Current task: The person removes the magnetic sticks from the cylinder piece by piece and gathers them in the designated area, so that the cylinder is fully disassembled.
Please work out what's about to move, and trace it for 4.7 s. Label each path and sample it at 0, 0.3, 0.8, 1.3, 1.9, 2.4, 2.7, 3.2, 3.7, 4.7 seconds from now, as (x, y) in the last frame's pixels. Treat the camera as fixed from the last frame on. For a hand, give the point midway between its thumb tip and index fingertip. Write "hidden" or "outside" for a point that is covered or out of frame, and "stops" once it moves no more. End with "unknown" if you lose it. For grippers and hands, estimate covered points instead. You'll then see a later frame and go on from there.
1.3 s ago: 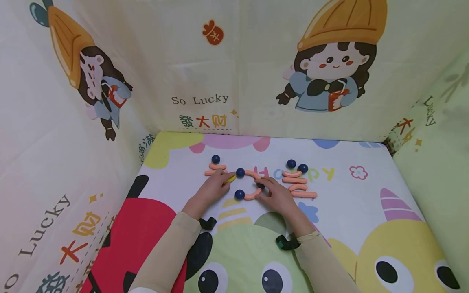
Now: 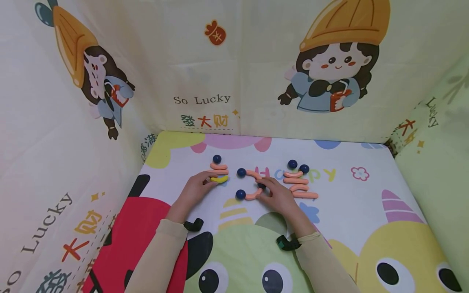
dark blue magnetic ball: (240, 195) (240, 195) (240, 195) (240, 195) (240, 195) (240, 194) (241, 194) (241, 195) (237, 191) (211, 164)
left hand: (216, 181) (214, 180) (213, 179) (213, 178) (230, 188) (245, 195) (246, 197) (245, 198) (241, 193) (212, 165)

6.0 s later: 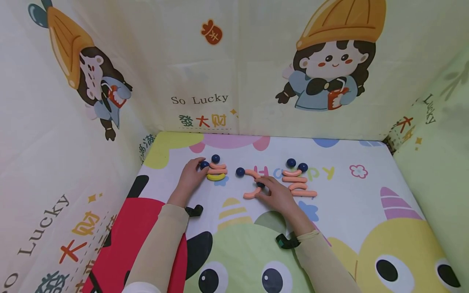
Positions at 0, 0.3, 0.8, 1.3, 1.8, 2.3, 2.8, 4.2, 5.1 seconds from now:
dark blue magnetic ball: (240, 172) (240, 172) (240, 172) (240, 172) (240, 171) (240, 171) (241, 170) (209, 159) (207, 157)
left hand: (205, 164) (205, 163) (213, 163) (232, 169) (243, 171) (244, 172) (244, 174) (211, 159) (207, 156)

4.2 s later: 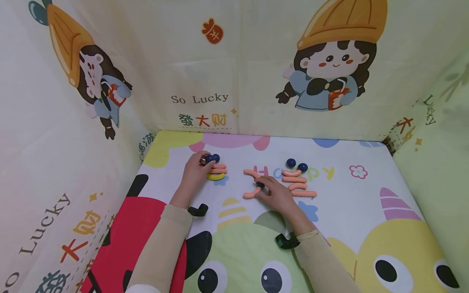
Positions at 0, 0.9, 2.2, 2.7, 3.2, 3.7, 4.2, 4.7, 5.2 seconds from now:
pink curved magnetic stick: (252, 195) (252, 195) (252, 195) (252, 194) (252, 193) (252, 193) (250, 194) (239, 188) (224, 185)
left hand: (211, 158) (207, 155) (240, 179) (253, 195) (253, 196) (253, 196) (251, 197) (238, 191) (222, 185)

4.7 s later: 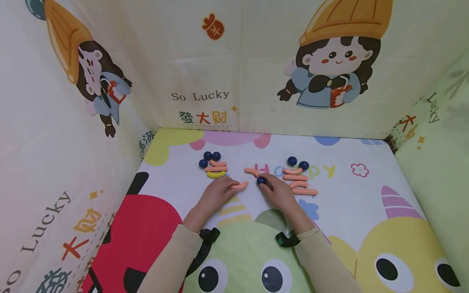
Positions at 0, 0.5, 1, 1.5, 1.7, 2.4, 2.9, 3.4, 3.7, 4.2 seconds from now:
pink curved magnetic stick: (240, 186) (224, 183) (219, 181) (224, 180) (221, 180) (212, 181) (212, 181) (212, 181) (212, 181) hidden
left hand: (239, 189) (222, 184) (216, 182) (223, 182) (234, 185) (247, 170) (251, 172) (250, 172) (247, 170) unknown

